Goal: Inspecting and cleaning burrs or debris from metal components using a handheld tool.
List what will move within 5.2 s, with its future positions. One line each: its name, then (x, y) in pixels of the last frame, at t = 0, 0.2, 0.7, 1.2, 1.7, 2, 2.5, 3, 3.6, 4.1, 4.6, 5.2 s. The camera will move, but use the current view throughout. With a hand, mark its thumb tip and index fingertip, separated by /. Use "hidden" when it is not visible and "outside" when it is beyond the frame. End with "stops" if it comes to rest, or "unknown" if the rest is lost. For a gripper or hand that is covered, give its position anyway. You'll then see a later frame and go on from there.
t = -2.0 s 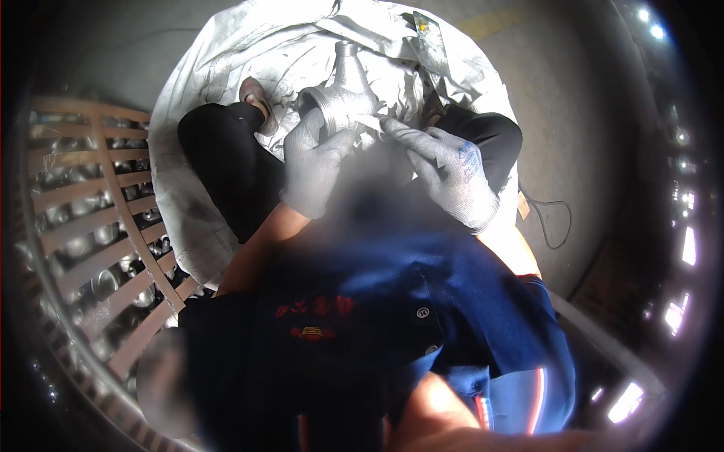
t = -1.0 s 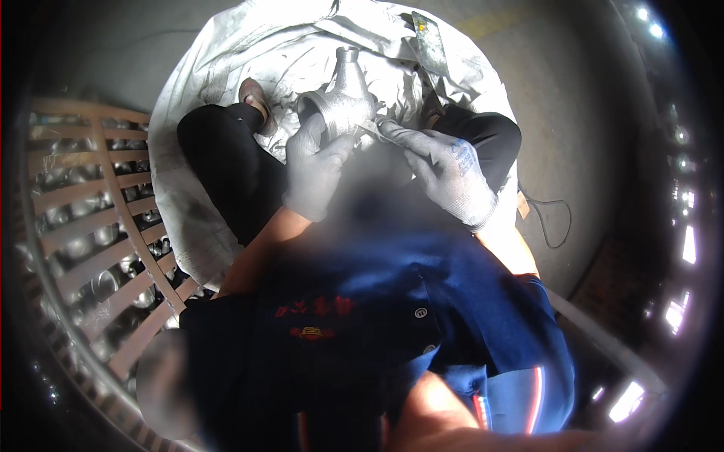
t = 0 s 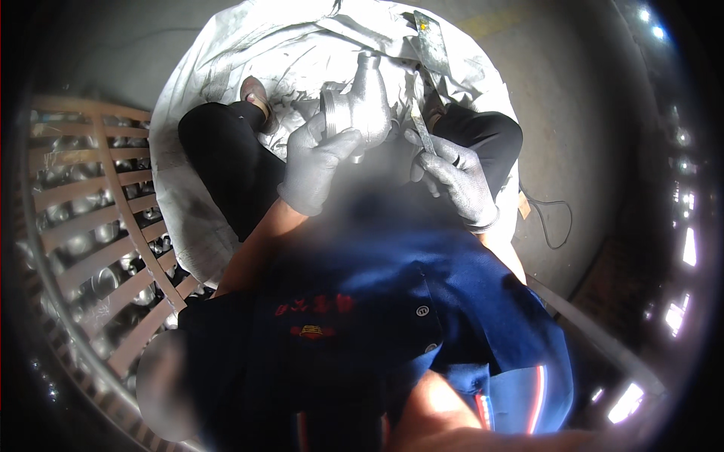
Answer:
silver metal valve casting: (362, 110) (362, 116) (370, 117) (378, 136) (383, 110) (377, 107) (369, 105) (370, 106) (374, 113) (330, 89) stops
flat metal scraper blade: (422, 131) (420, 131) (421, 131) (428, 84) (447, 80) (447, 81) (446, 84) (447, 83) (416, 35) (373, 119) stops
left hand: (353, 130)/(360, 117) (349, 121)/(356, 115) (368, 143)/(371, 124) (362, 133)/(368, 124) (336, 125)/(336, 99) (345, 134)/(346, 115) (333, 129)/(330, 107) (334, 127)/(333, 111) (346, 121)/(376, 100) (336, 122)/(352, 117) (319, 116)/(363, 123) (314, 117)/(365, 123)
right hand: (423, 158)/(410, 136) (420, 157)/(407, 139) (418, 155)/(408, 138) (412, 110)/(406, 88) (433, 84)/(418, 87) (432, 86)/(419, 88) (426, 94)/(411, 80) (427, 91)/(410, 82) (413, 67)/(403, 49) (407, 152)/(396, 117) (403, 152)/(388, 122) (405, 153)/(387, 123)

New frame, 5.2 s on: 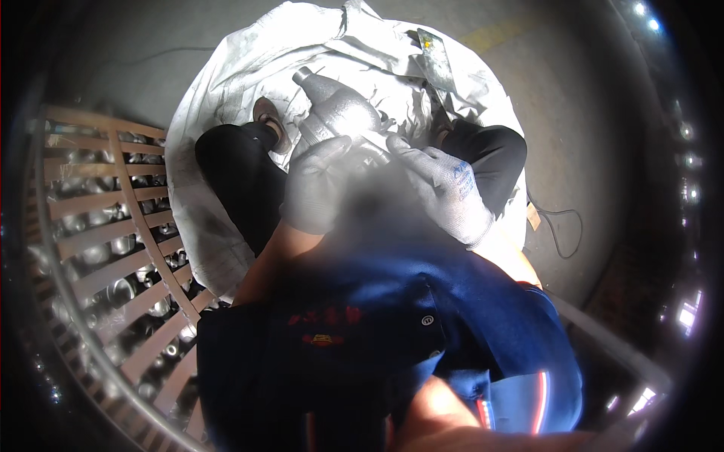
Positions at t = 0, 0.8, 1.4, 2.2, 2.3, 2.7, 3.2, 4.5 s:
silver metal valve casting: (339, 118) (345, 119) (354, 128) (389, 155) (390, 153) (388, 136) (369, 124) (360, 144)
flat metal scraper blade: (380, 142) (389, 130) (418, 130) (421, 89) (423, 89) (454, 87) (447, 108) (435, 116)
left hand: (327, 140)/(374, 144) (357, 152)/(367, 115) (374, 158)/(374, 128) (370, 138)/(386, 144) (376, 151)/(388, 151) (341, 145)/(353, 133) (317, 138)/(324, 123) (316, 133)/(326, 136)
right hand: (413, 171)/(396, 143) (414, 164)/(403, 131) (418, 155)/(411, 126) (407, 110)/(396, 100) (409, 110)/(397, 99) (426, 109)/(417, 101) (428, 125)/(415, 114) (415, 129)/(409, 146)

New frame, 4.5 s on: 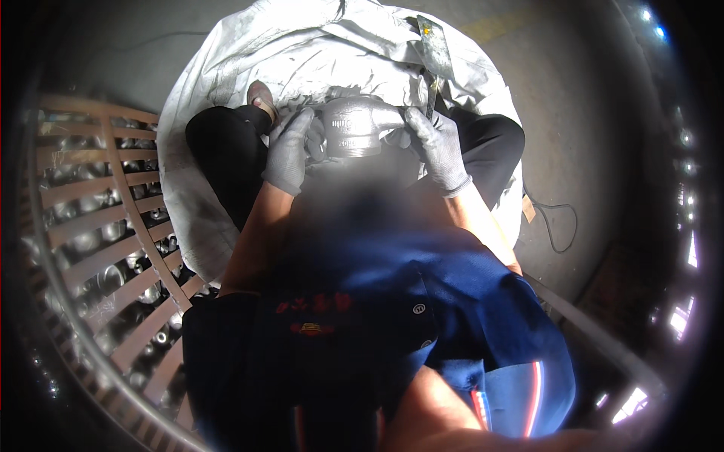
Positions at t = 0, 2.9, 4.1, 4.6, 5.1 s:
silver metal valve casting: (353, 127) (360, 107) (372, 110) (379, 114) (369, 112)
left hand: (308, 114)/(318, 117) (328, 91)/(346, 91) (338, 84)/(351, 69) (348, 97)/(353, 76) (334, 109)/(343, 73)
right hand: (409, 112)/(403, 129) (406, 119)/(398, 121) (417, 120)/(406, 119) (422, 118)/(421, 116) (428, 111)/(414, 133)

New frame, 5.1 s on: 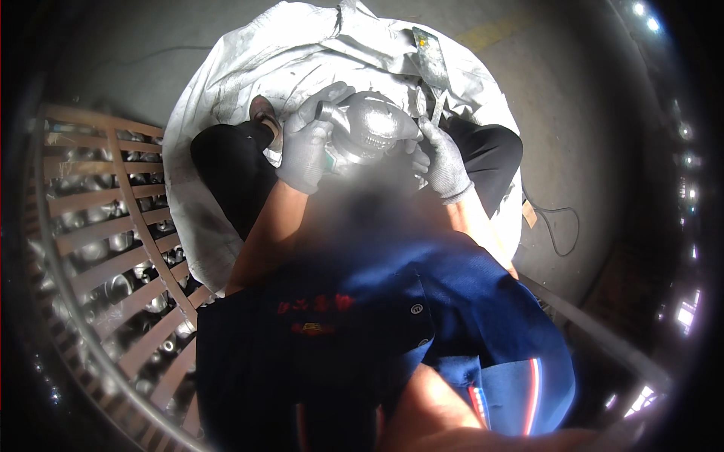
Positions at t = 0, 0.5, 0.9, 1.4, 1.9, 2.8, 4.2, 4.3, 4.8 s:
silver metal valve casting: (369, 127) (363, 121) (356, 121) (339, 125) (342, 125) (331, 128) (369, 149) (370, 146) (366, 121)
flat metal scraper blade: (438, 112) (441, 109) (444, 113) (436, 117) (418, 131) (385, 117) hidden hidden hidden
left hand: (335, 124)/(343, 89) (325, 121)/(321, 81) (316, 123)/(316, 91) (301, 119)/(319, 108) (312, 111)/(346, 100) (291, 115)/(334, 99) (347, 186)/(357, 126) (352, 178)/(356, 124) (340, 142)/(327, 105)
right hand: (426, 123)/(413, 144) (426, 126)/(414, 133) (425, 119)/(415, 141) (398, 140)/(396, 115) (370, 157)/(376, 128) (407, 150)/(395, 117) (398, 157)/(383, 151) (403, 155)/(386, 148) (402, 140)/(396, 152)

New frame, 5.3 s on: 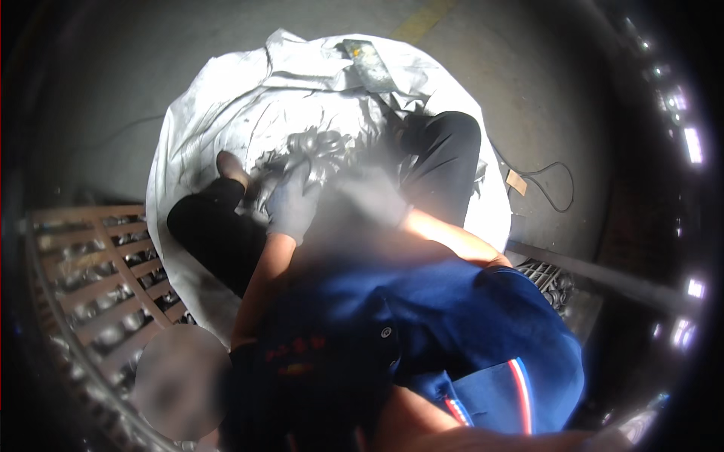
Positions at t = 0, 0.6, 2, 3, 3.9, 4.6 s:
silver metal valve casting: (306, 169) (303, 180) (318, 183) (314, 183) (324, 189) (319, 187)
left hand: (318, 184)/(309, 166) (293, 190)/(295, 174) (304, 200)/(314, 191) (308, 201)/(312, 193) (306, 208)/(314, 200) (305, 202)/(308, 199)
right hand: (341, 184)/(338, 180) (360, 199)/(346, 186) (375, 182)/(341, 173) (354, 167)/(346, 165) (368, 170)/(347, 165) (364, 166)/(348, 155)

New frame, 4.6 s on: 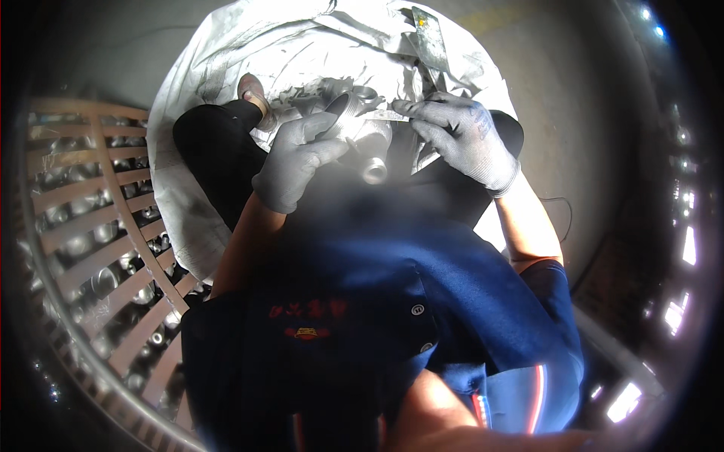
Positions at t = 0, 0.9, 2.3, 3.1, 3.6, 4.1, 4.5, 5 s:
flat metal scraper blade: (385, 115) (382, 126) (377, 117) (379, 133) (382, 130) (383, 126) (384, 131) (376, 139)
right hand: (418, 129)/(406, 113) (421, 132)/(409, 123) (411, 141)/(391, 121) (413, 144)/(402, 134) (417, 142)/(402, 132) (417, 141)/(400, 128) (425, 148)/(411, 133) (404, 134)/(402, 128)

